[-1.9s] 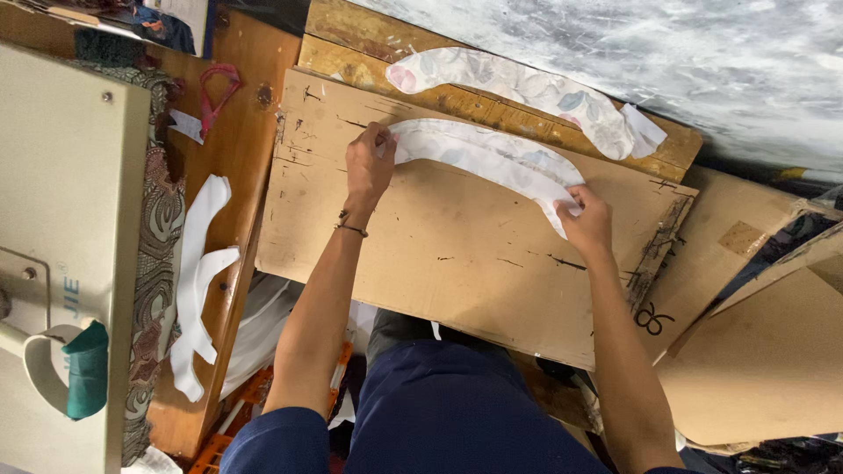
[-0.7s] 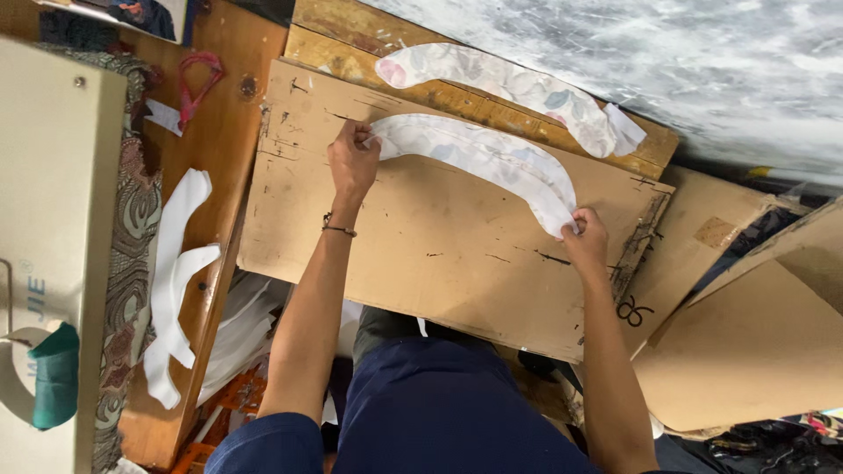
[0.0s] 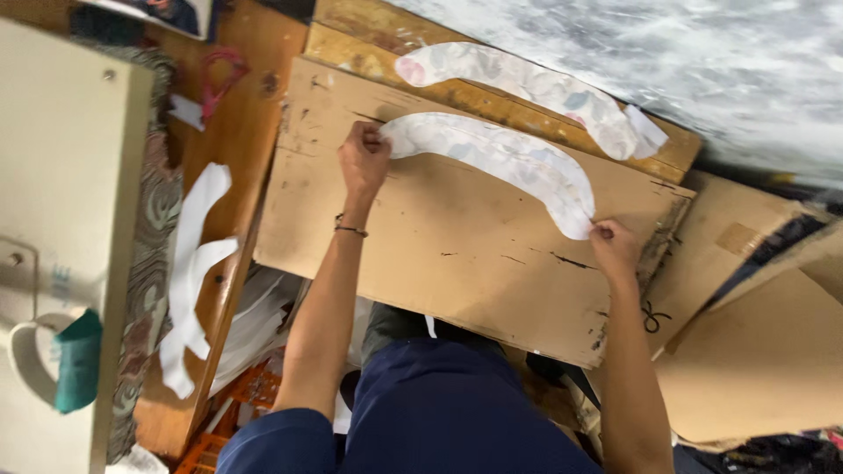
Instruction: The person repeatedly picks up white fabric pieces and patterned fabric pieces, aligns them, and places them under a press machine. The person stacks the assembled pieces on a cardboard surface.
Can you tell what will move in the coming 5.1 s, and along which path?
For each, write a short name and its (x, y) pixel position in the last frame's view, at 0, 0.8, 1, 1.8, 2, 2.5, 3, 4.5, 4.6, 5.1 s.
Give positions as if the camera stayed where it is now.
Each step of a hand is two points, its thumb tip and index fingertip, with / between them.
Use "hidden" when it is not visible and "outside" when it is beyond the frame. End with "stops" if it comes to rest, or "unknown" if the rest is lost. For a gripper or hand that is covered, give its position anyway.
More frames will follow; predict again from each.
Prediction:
curved white interfacing strip: (501, 147) (490, 147) (496, 145) (481, 142) (481, 142) (487, 141) (501, 146) (509, 151) (503, 154) (295, 201)
left hand: (385, 139)/(377, 129) (375, 145)/(360, 136) (417, 170)/(407, 154) (448, 181)/(445, 161) (459, 184)/(460, 153) (479, 189)/(471, 146) (491, 194)/(474, 151) (476, 198)/(460, 154) (463, 197)/(440, 153) (233, 285)/(195, 274)
right hand: (590, 227)/(595, 227) (599, 227)/(616, 225) (576, 224)/(586, 218) (540, 175)/(544, 175) (539, 174)/(545, 171) (557, 190)/(571, 178) (592, 221)/(598, 209) (590, 239)/(599, 230) (587, 236)/(597, 226) (301, 238)/(297, 220)

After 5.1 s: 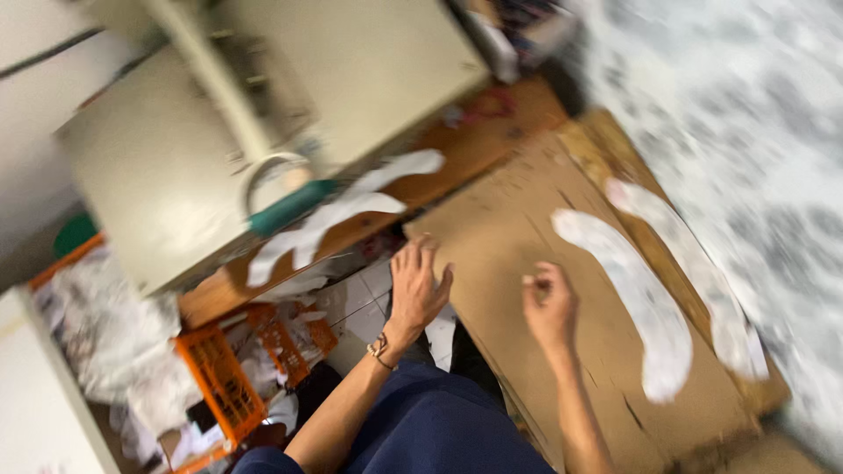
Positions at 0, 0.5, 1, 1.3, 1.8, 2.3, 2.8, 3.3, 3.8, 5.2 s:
heat press upper plate with lever handle: (263, 112) (387, 108) (413, 122) (402, 125) (281, 151) (214, 131) (204, 92) stops
left hand: (450, 268)/(436, 241) (369, 243)/(364, 233) (445, 247)/(446, 248) (447, 235)/(448, 231) (274, 212)/(273, 205) (223, 317)/(199, 297) (183, 305)/(196, 296) (102, 269)/(132, 230) (99, 246)/(126, 201) (264, 192)/(245, 182)
right hand: (529, 279)/(538, 267) (330, 265)/(295, 225) (422, 268)/(411, 245) (411, 260)/(405, 235) (284, 209)/(254, 156) outside (257, 249)/(249, 234) (344, 115)/(307, 104) (326, 106)/(310, 106) (422, 392)/(428, 381)

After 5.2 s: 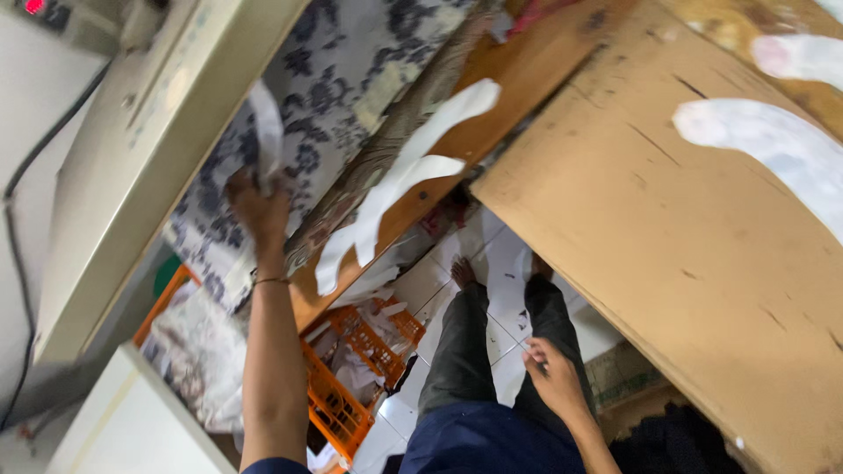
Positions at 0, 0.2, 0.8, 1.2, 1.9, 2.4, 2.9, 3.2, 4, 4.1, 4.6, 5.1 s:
curved fused collar piece: (267, 132) (310, 122) (678, 466) outside outside outside outside outside outside outside outside outside
left hand: (277, 177)/(254, 171) (303, 179)/(296, 183) outside outside outside outside unknown
right hand: (524, 355)/(527, 341) (536, 361)/(541, 345) (653, 373)/(597, 346) outside outside outside outside outside outside outside outside outside

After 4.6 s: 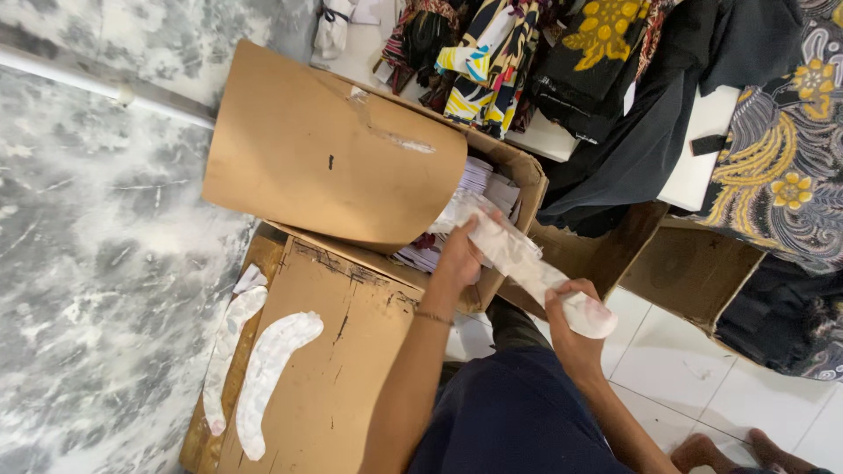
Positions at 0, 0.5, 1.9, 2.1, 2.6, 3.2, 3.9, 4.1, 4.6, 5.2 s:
curved fused collar piece: (524, 263) (518, 254) (472, 219) stops
curved floral fabric piece: (224, 349) (224, 349) (224, 349) (224, 349) (237, 351) (206, 383) (173, 431) outside outside outside
left hand: (477, 216)/(491, 212) (472, 210)/(473, 202) outside outside outside (259, 465)/(261, 462) (162, 445)/(158, 414) outside outside outside
right hand: (551, 297)/(557, 295) (563, 312)/(566, 309) (280, 412)/(278, 405) (256, 409)/(256, 409) (247, 400)/(240, 396) (214, 403)/(208, 406) (198, 417)/(157, 414) (177, 465)/(169, 451) (298, 461)/(301, 455) (320, 423)/(325, 421)

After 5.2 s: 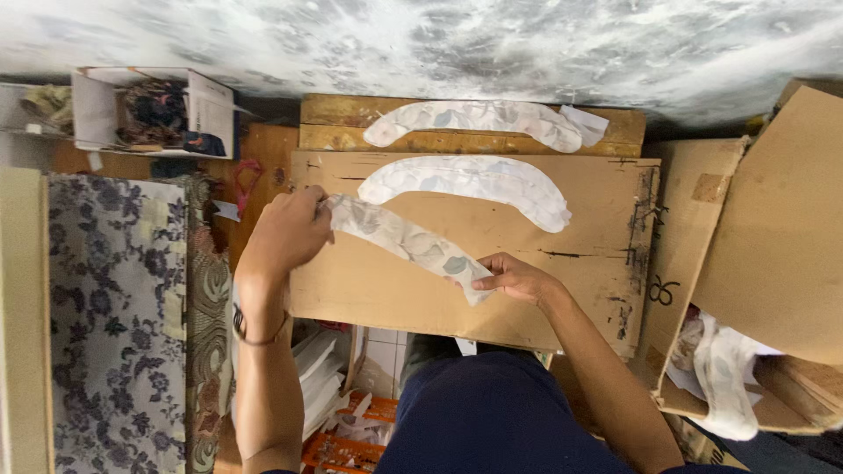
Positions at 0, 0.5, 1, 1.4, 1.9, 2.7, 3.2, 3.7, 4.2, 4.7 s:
curved floral fabric piece: (406, 240) (473, 204) (477, 189) (477, 175) (462, 142) stops
curved white interfacing strip: (246, 324) (246, 324) (246, 324) (246, 324) (246, 324) (246, 324) (272, 335) (237, 319) (255, 283) (211, 133)
left hand: (327, 208)/(328, 208) (391, 195)/(396, 203) (397, 189)/(396, 186) (388, 204)/(370, 194) (324, 359)/(320, 366) (344, 433)/(347, 432) (297, 421)/(302, 417) (244, 374)/(223, 371) (264, 358)/(269, 358) (263, 371)/(264, 390)
right hand: (475, 283)/(460, 275) (543, 227)/(540, 223) (553, 212)/(554, 205) (565, 216)/(569, 205) (482, 274)/(485, 265) (294, 390)/(286, 387) (274, 382)/(275, 382) (247, 353)/(249, 348) (251, 250)/(251, 256) (178, 158)/(165, 141)

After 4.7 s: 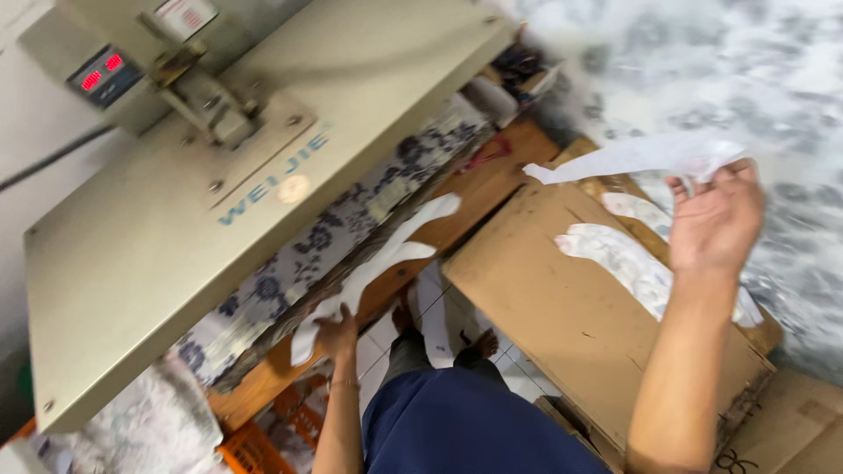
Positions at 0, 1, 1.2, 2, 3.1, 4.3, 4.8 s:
curved white interfacing strip: (639, 154) (612, 406) (633, 394) (612, 327) (601, 322) (593, 307) (632, 305)
left hand: (345, 302)/(319, 317) (743, 472)/(728, 465) (731, 431)/(708, 428) (593, 282)/(586, 284) (569, 272)/(560, 275) (536, 307)/(521, 310) (413, 371)/(395, 370)
right hand: (730, 180)/(729, 164) outside/(744, 423) (725, 471)/(693, 447) (681, 378)/(681, 381) (679, 401)/(681, 394) (682, 395)/(687, 397) (610, 368)/(610, 367)

